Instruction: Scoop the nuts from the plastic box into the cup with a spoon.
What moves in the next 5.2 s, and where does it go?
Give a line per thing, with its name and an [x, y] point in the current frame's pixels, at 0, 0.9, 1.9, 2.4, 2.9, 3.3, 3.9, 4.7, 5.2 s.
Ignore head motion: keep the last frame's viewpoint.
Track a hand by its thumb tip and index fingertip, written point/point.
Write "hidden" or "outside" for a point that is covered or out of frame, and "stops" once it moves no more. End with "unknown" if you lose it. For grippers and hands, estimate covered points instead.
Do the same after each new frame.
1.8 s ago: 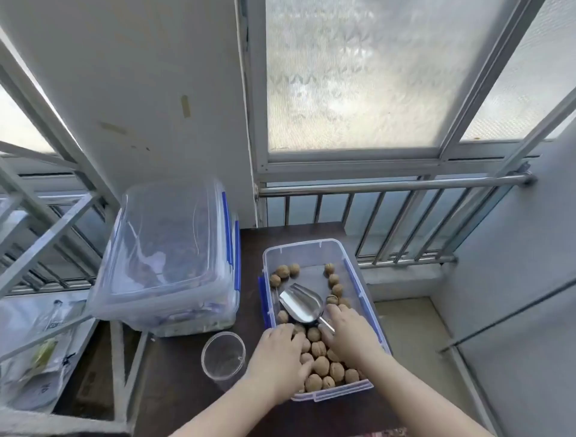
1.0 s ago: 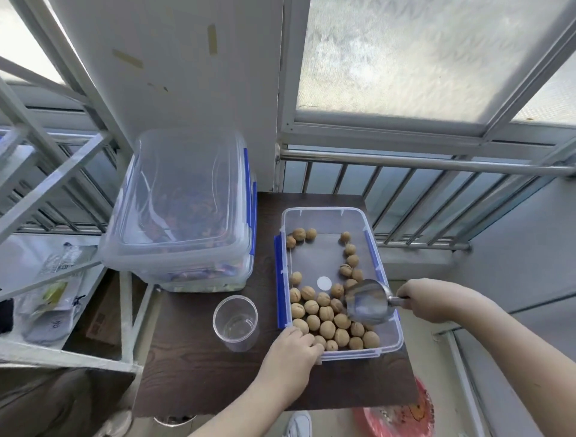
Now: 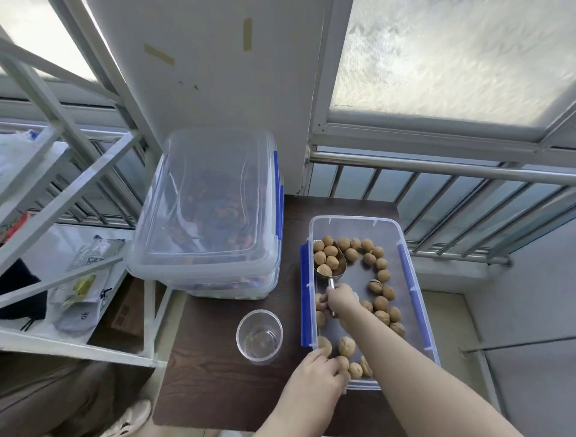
metal scoop: [329, 268] [337, 314] [364, 330] [369, 289] [343, 261] [350, 259] [312, 329] [389, 346] [339, 308]
clear plastic cup: [260, 336] [280, 315] [279, 322] stops
scoopful of walnuts: [327, 258] [332, 307] [282, 329] [274, 327] stops
left hand: [332, 401]/[337, 398] [296, 334]/[270, 286] [298, 348]/[271, 295] [304, 427]/[332, 382] [304, 423]/[334, 385] [306, 412]/[332, 366] [291, 340]/[260, 294] [308, 406]/[322, 354] outside/[327, 382]
right hand: [326, 289]/[323, 294] [379, 355]/[367, 359] [391, 361]/[403, 394] [375, 305]/[368, 317] [343, 286]/[338, 290] [350, 292]/[343, 290] [359, 347]/[357, 360] [413, 348]/[441, 369] [350, 326]/[350, 343]

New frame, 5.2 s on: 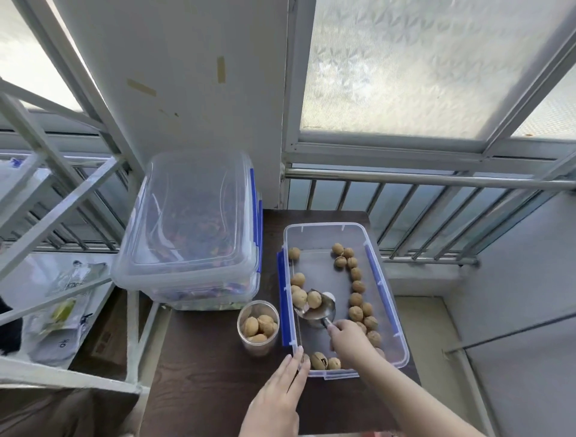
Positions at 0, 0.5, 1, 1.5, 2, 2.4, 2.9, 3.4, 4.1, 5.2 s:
metal scoop: [317, 308] [304, 268] [315, 274] [292, 319] [314, 310] [342, 323] [339, 289] [336, 265] [295, 318] [331, 267]
left hand: [281, 436]/[308, 378] [299, 402]/[314, 381] [276, 371]/[264, 326] [272, 338]/[240, 301] [271, 339]/[237, 302] [288, 402]/[314, 358] unknown
right hand: [328, 325]/[328, 340] [306, 293]/[301, 295] [327, 304]/[321, 299] [329, 322]/[332, 335] [335, 306]/[358, 324] [355, 342]/[354, 352] unknown

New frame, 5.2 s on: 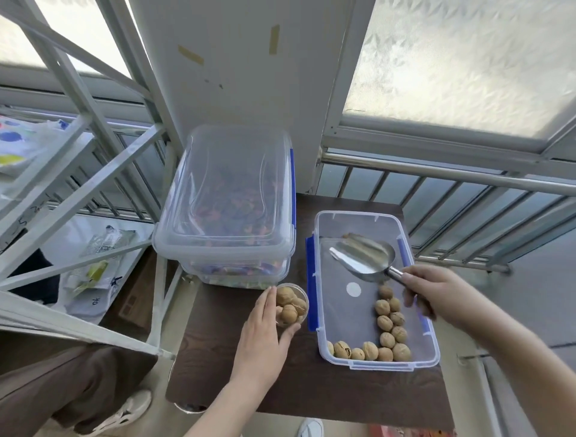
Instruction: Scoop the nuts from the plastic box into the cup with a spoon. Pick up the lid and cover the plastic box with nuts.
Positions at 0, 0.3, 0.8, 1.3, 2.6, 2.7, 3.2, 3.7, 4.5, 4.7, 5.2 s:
metal scoop: [366, 259] [358, 287] [354, 286] [353, 291] stops
clear plastic lid: [230, 189] [230, 189] [230, 189] [233, 194] [381, 270] [381, 289] [372, 291] [373, 296] [374, 295] [372, 297] [383, 299]
plastic walnut box with blue latches: [369, 287] [369, 287] [369, 287] [369, 287] [369, 287] [369, 287] [369, 287] [369, 287] [369, 287] [373, 301] [384, 304]
left hand: [299, 320]/[271, 282] [299, 321]/[273, 283] [298, 323]/[270, 277] [170, 178]/[146, 165] [361, 290]/[346, 257] [361, 313]/[350, 281] [348, 315]/[342, 285] [340, 322]/[334, 290] [344, 296]/[315, 276] [338, 303]/[314, 291] [354, 304]/[318, 278]
right hand: [403, 277]/[394, 288] [368, 315]/[358, 318] [364, 311]/[366, 314] [286, 193]/[296, 193] [421, 292]/[434, 270] [418, 309]/[431, 288] [405, 308]/[420, 292] [410, 320]/[424, 308] [416, 304]/[427, 308] [421, 308]/[438, 308] [433, 310]/[433, 305]

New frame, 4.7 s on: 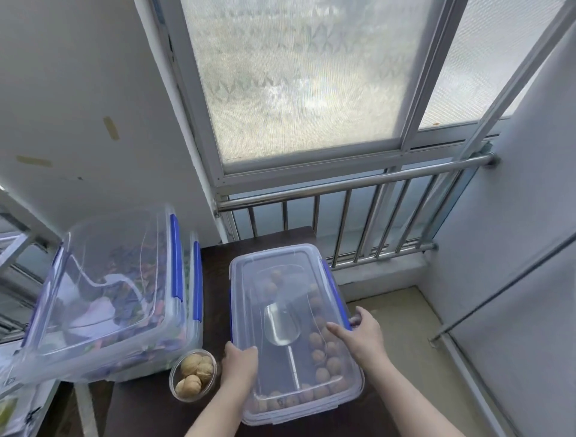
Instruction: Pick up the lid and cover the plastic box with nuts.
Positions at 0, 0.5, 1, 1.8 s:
left hand: [252, 351]/[232, 347] [266, 347]/[228, 332] [264, 353]/[248, 340] [254, 345]/[221, 330]
right hand: [327, 325]/[347, 318] [339, 323]/[341, 316] [342, 323]/[345, 317] [331, 319]/[335, 314]

